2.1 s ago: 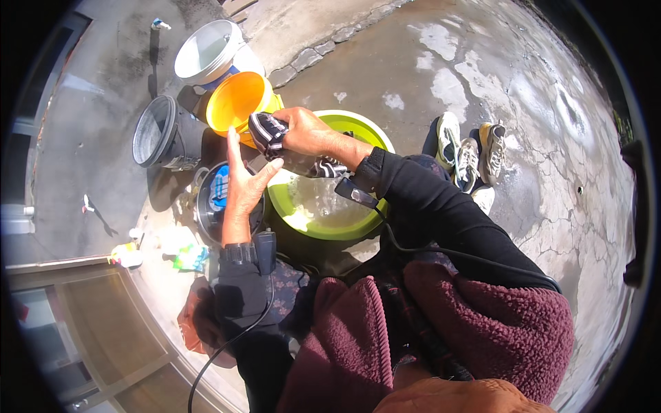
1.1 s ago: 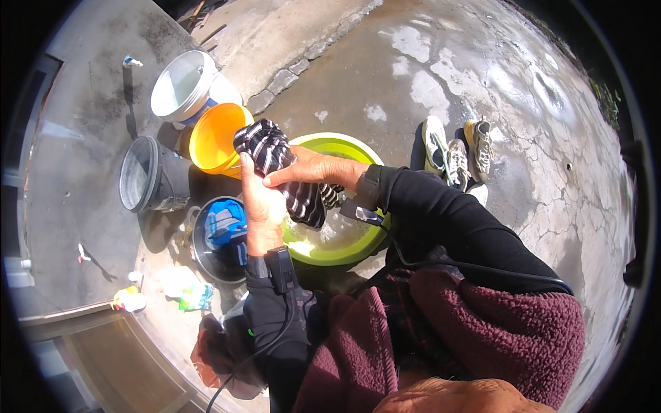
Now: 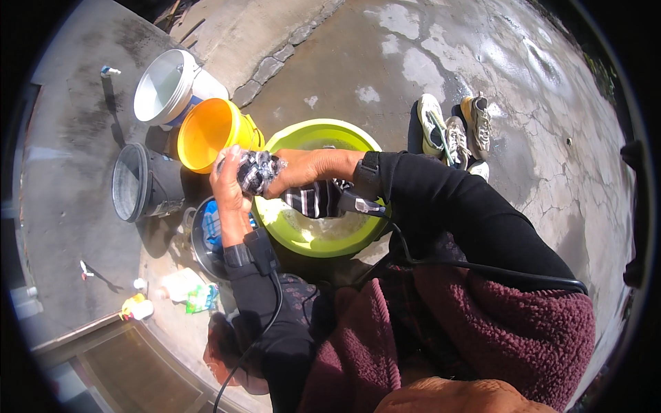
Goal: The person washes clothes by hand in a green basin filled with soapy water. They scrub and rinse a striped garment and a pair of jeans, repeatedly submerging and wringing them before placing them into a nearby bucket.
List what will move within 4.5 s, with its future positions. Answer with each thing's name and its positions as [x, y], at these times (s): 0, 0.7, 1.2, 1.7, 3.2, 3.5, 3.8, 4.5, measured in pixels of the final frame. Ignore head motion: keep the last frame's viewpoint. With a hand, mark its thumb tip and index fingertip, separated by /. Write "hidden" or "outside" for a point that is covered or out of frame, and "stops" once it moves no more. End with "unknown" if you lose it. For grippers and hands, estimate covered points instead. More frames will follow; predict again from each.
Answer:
black and white striped garment: [277, 182] [286, 181] [270, 185] [291, 169] [280, 192] [286, 189] [291, 202] [307, 213]
left hand: [233, 146]/[238, 145] [261, 157]/[252, 155] [260, 184]/[235, 168] [324, 207]/[308, 179] [262, 168]/[254, 164] [204, 181]/[226, 165] [220, 179]/[230, 152] [288, 186]/[284, 180]
right hand: [268, 198]/[268, 188] [289, 197]/[291, 183] [281, 180]/[284, 144] [270, 151]/[264, 166] [285, 214]/[290, 184] [275, 196]/[274, 194] [276, 197]/[274, 207] [290, 219]/[296, 214]

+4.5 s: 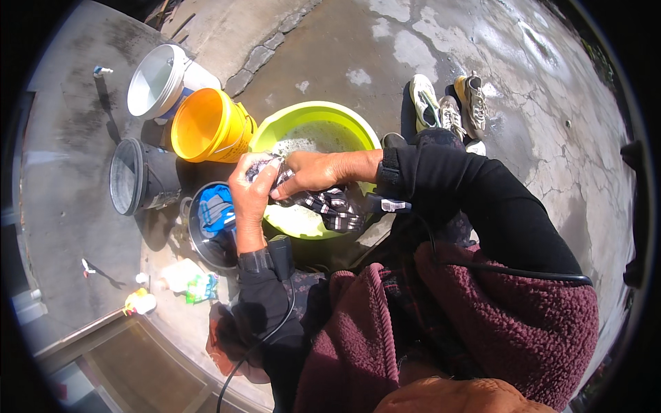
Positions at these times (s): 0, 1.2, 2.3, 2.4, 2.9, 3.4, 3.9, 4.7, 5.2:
black and white striped garment: [294, 191] [180, 223] [216, 248] [216, 242] stops
blue jeans: hidden hidden hidden [270, 346] [270, 346] [273, 347] [256, 364] [217, 397] [149, 341]
left hand: [275, 164]/[271, 159] [150, 231]/[149, 235] [241, 253]/[226, 254] [251, 270]/[241, 269] [300, 326]/[286, 338] [294, 336]/[281, 341] [260, 372]/[263, 370] outside unknown
right hand: [277, 197]/[284, 193] [278, 166]/[278, 142] [296, 165]/[288, 150] [293, 162]/[284, 147] [297, 151]/[292, 136] [295, 155]/[290, 142] [288, 158]/[282, 146] [278, 155]/[271, 142] [259, 268]/[218, 229]

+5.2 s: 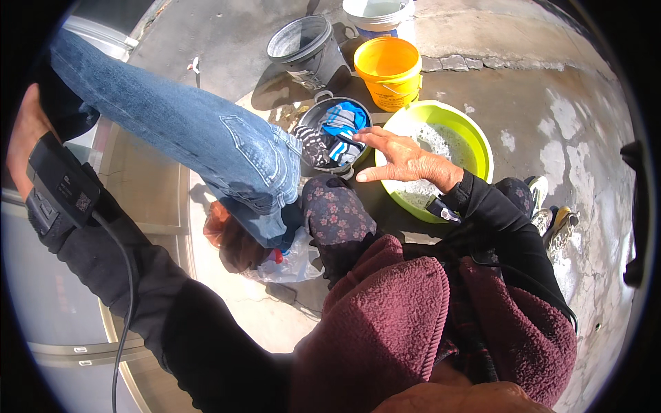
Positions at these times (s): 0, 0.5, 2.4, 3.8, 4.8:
blue jeans: [232, 139] [286, 25] [467, 145] [450, 180] [450, 166]
right hand: [362, 182]/[358, 135] [437, 13]/[432, 6] [553, 23]/[539, 10] [500, 137]/[509, 126] [436, 193]/[452, 171]

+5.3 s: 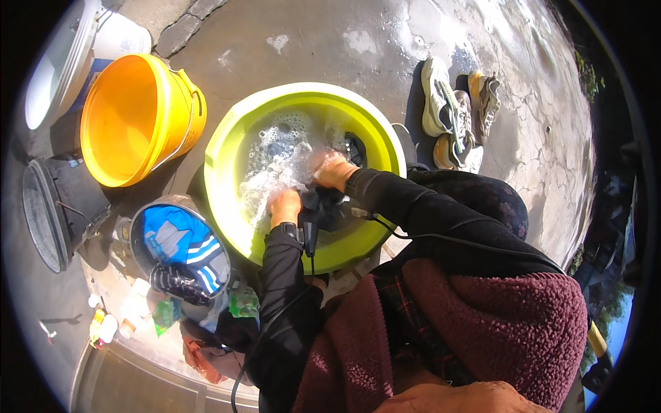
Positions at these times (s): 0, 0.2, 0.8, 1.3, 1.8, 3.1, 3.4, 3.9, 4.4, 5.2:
blue jeans: [313, 186] [313, 185] [304, 177] [318, 186] [309, 176] [301, 261] [305, 179] [295, 161] [292, 167] [292, 171]
left hand: [293, 196]/[289, 192] [293, 200]/[290, 198] [315, 204]/[293, 185] [329, 208]/[309, 181] [277, 206]/[265, 199] [313, 202]/[288, 172] [295, 186]/[272, 180] [322, 193]/[270, 175] [316, 178]/[287, 178] [308, 180]/[300, 182]
right hand: [313, 181]/[312, 171] [320, 175]/[317, 169] [328, 156]/[340, 145] [307, 187]/[301, 150] [324, 219]/[312, 213] [328, 396]/[327, 384] [275, 100]/[265, 94] [272, 136]/[291, 87] [283, 136]/[283, 131] [276, 144]/[275, 139]

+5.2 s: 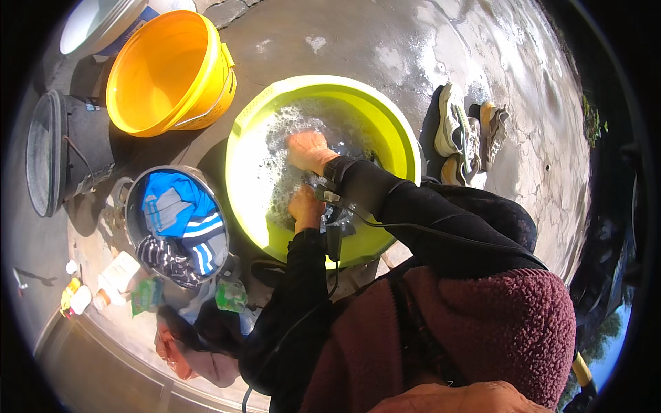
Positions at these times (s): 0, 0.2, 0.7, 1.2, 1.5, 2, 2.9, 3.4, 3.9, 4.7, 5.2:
blue jeans: [305, 181] [316, 181] [309, 179] [314, 174] [304, 172] [314, 170] [312, 156] [324, 175] [322, 177] [322, 170] [308, 173]
left hand: [318, 192]/[309, 193] [321, 191]/[312, 188] [321, 193]/[312, 190] [320, 187]/[313, 183] [320, 192]/[310, 187] [321, 190]/[315, 188] [323, 185]/[323, 183] [319, 187]/[317, 185] [295, 180]/[296, 172] [318, 181]/[306, 180] [315, 188]/[301, 187]
right hand: [296, 152]/[295, 147] [310, 183]/[301, 163] [294, 153]/[297, 141] [301, 173]/[305, 163] [293, 142]/[296, 138] [301, 162]/[302, 155] [302, 134]/[305, 126] [303, 167]/[303, 155] [308, 176]/[305, 159] [309, 186]/[307, 171] [293, 141]/[295, 137]

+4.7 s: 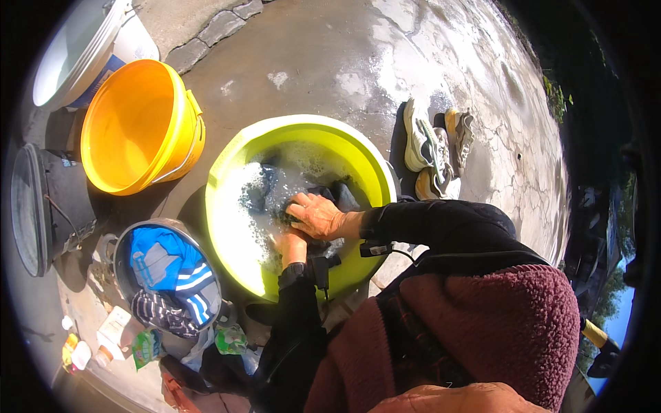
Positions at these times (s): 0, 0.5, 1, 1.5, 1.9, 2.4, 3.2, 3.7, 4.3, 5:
blue jeans: [305, 206] [291, 211] [293, 204] [289, 211] [295, 203] [294, 212] [287, 211] [292, 214] [304, 211] [310, 207]
left hand: [302, 217]/[291, 218] [300, 224]/[286, 225] [300, 223]/[282, 222] [300, 228]/[287, 233] [301, 228]/[291, 233] [302, 229]/[296, 236] [300, 226]/[291, 227] [302, 224]/[292, 226] [305, 224]/[290, 216] [304, 221]/[295, 220]
right hand: [294, 224]/[291, 210] [273, 183]/[274, 178] [325, 169]/[321, 160] [315, 120]/[302, 120] [372, 40]/[362, 40] [295, 163]/[283, 170] [265, 181]/[274, 168] [284, 205]/[284, 198] [290, 218]/[292, 209] [291, 218]/[290, 207]

